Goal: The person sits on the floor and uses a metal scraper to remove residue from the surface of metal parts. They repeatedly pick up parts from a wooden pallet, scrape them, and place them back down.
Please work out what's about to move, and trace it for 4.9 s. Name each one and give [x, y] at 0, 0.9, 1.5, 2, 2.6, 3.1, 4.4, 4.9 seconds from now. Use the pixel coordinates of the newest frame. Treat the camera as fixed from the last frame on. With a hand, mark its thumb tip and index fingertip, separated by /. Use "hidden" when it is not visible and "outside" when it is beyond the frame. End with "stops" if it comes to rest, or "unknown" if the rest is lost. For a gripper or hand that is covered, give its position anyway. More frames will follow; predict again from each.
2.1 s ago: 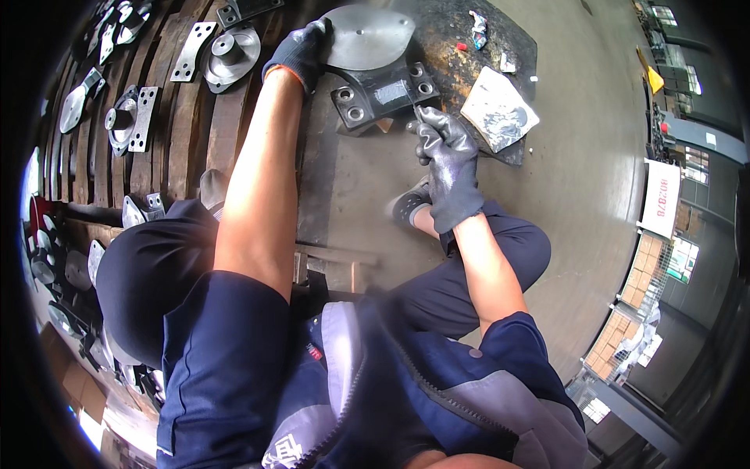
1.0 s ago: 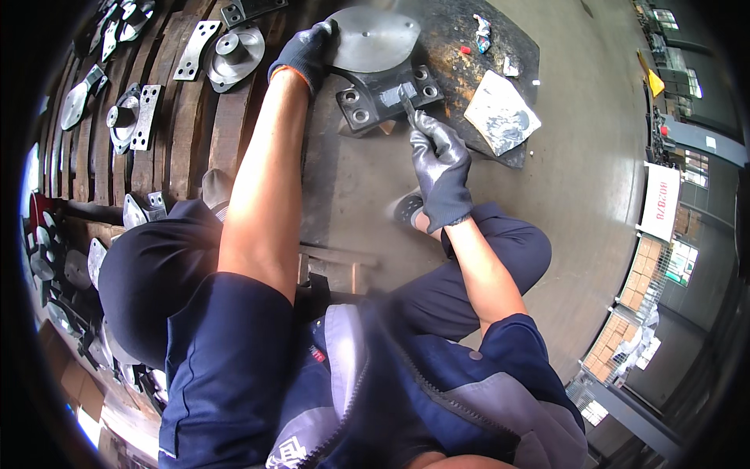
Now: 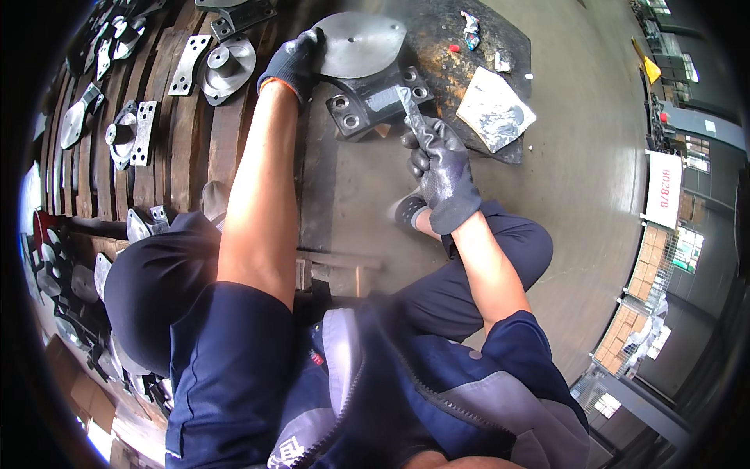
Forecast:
metal bracket with oval plate: [368, 73] [368, 73] [369, 72] [368, 71] [348, 68] [347, 67] [363, 72] [372, 70]
metal scraper: [411, 110] [416, 109] [402, 108] [379, 117] [516, 151] [506, 149] [431, 108] [422, 104]
left hand: [321, 38]/[315, 40] [321, 37]/[319, 39] [321, 37]/[314, 39] [318, 35]/[314, 42] [310, 54]/[305, 41] [308, 36]/[303, 38] [318, 34]/[316, 46] [323, 36]/[320, 45]
right hand: [424, 130]/[416, 125] [425, 132]/[426, 114] [413, 140]/[409, 121] [390, 138]/[385, 138] [517, 166]/[515, 159] [512, 163]/[511, 158] [451, 136]/[448, 120] [432, 129]/[435, 114]

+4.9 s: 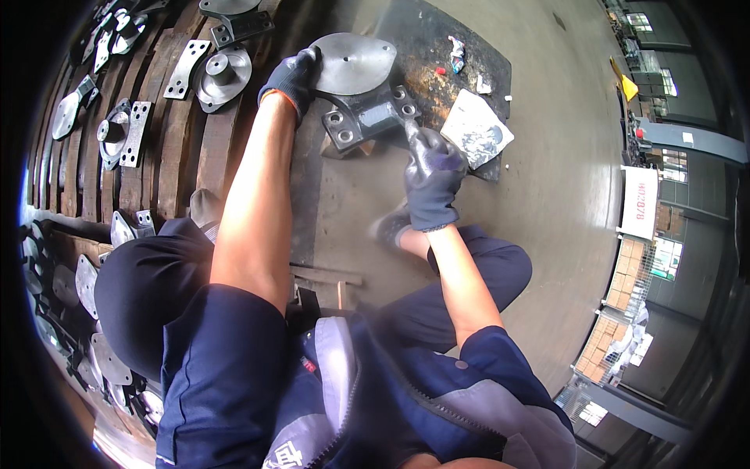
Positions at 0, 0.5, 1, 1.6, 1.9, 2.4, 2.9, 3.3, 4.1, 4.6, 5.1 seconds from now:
metal scraper: [408, 123] [404, 126] [394, 123] [375, 127] [363, 133] [374, 130] [387, 126] [406, 126] [363, 134] [391, 119] [366, 131]
right hand: [417, 147]/[420, 133] [409, 153]/[411, 136] [401, 148]/[404, 135] [386, 158]/[386, 143] [377, 161]/[372, 148] [399, 155]/[396, 140] [410, 144]/[406, 132] [408, 149]/[411, 133] [380, 159]/[376, 143] [400, 146]/[403, 133] [380, 158]/[378, 144]

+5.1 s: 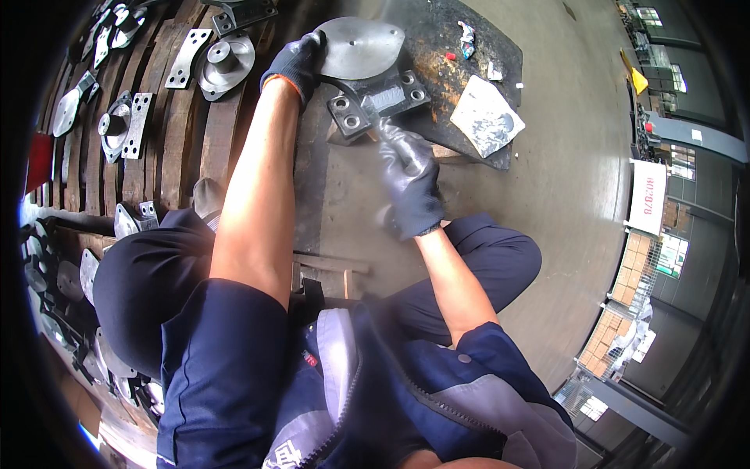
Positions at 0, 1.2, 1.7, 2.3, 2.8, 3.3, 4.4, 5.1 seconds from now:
metal bracket with oval plate: [367, 76] [363, 69] [289, 3] hidden [200, 450] [196, 429] hidden hidden
metal scraper: [374, 116] [425, 100] [425, 61] [423, 4] outside outside [514, 45] [543, 77]
left hand: [324, 36]/[319, 47] [319, 34]/[328, 44] outside unknown
right hand: [389, 144]/[386, 130] [433, 119]/[412, 106] [403, 78]/[379, 60] [448, 31]/[414, 20] [480, 1]/outside outside [517, 68]/[499, 41] [545, 102]/[526, 82]

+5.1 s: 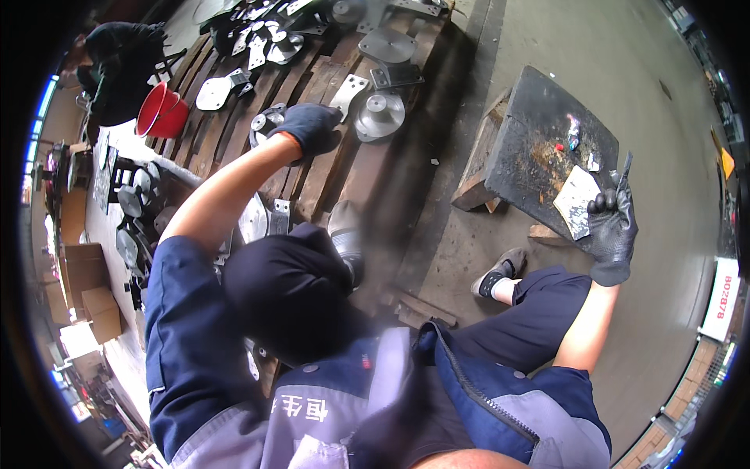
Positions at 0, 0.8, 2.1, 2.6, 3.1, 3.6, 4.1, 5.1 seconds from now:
metal scraper: [625, 171] [598, 143] [459, 145] [368, 128] [403, 134] [529, 213] [522, 213] [550, 163]
metal bracket with oval plate: [369, 110] [368, 124] [330, 161] [322, 157] [350, 149] [498, 158] [501, 160] [504, 152]
left hand: [334, 133]/[327, 127] [384, 127]/[376, 121] [295, 154]/[299, 167] [284, 155]/[298, 159] [309, 141]/[321, 144] [487, 102]/[485, 100] [507, 111]/[499, 120] [505, 108]/[492, 114]
right hand: [624, 194]/[612, 175] [600, 165]/[588, 151] [473, 152]/[460, 153] [373, 138]/[364, 139] [411, 145]/[397, 145] [525, 228]/[517, 216] [518, 229]/[513, 217] [560, 194]/[558, 167]

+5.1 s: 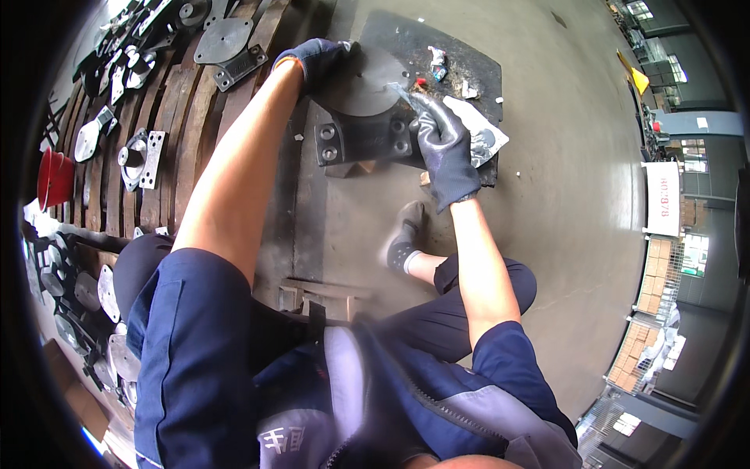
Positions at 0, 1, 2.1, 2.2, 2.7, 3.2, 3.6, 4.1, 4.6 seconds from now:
metal scraper: [407, 97] [400, 96] [383, 103] [378, 105] [385, 96] [384, 119] [378, 126] [494, 172] [491, 164]
metal bracket with oval plate: [362, 103] [361, 101] [364, 103] [364, 101] [365, 102] [365, 103] [361, 102] [358, 96] [342, 94]
left hand: [350, 56]/[339, 68] [353, 49]/[347, 67] [363, 51]/[353, 66] [359, 49]/[350, 66] [360, 46]/[351, 65] [352, 48]/[346, 63] [352, 53]/[343, 62] [332, 42]/[339, 55] [315, 44]/[319, 56]
right hand: [428, 128]/[416, 99] [435, 121]/[426, 109] [412, 130]/[394, 115] [409, 131]/[389, 118] [409, 125]/[393, 107] [415, 140]/[394, 120] [415, 145]/[406, 129] [499, 191]/[497, 187] [495, 177]/[496, 174]

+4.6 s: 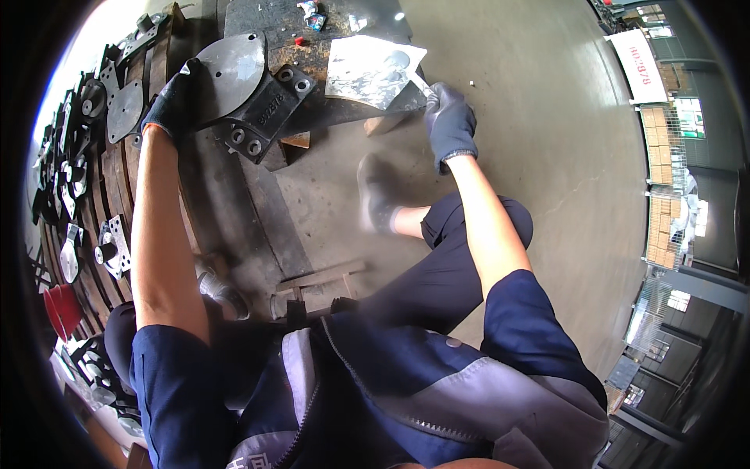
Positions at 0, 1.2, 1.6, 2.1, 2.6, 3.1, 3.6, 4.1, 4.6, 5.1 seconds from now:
metal scraper: [422, 86] [415, 89] [416, 86] [402, 94] [290, 99] [267, 117] [277, 106] [288, 92] [270, 108] [298, 89]
metal bracket with oval plate: [244, 94] [244, 95] [247, 94] [251, 88] [253, 83] [250, 88] [251, 86] [256, 85] [256, 83] [250, 87]
right hand: [433, 97]/[433, 93] [429, 92]/[425, 87] [430, 93]/[422, 82] [411, 97]/[403, 94] [333, 98]/[307, 92] [300, 108]/[277, 100] [313, 90]/[285, 85] [312, 79]/[311, 71] [292, 100]/[292, 82] [322, 80]/[318, 71]

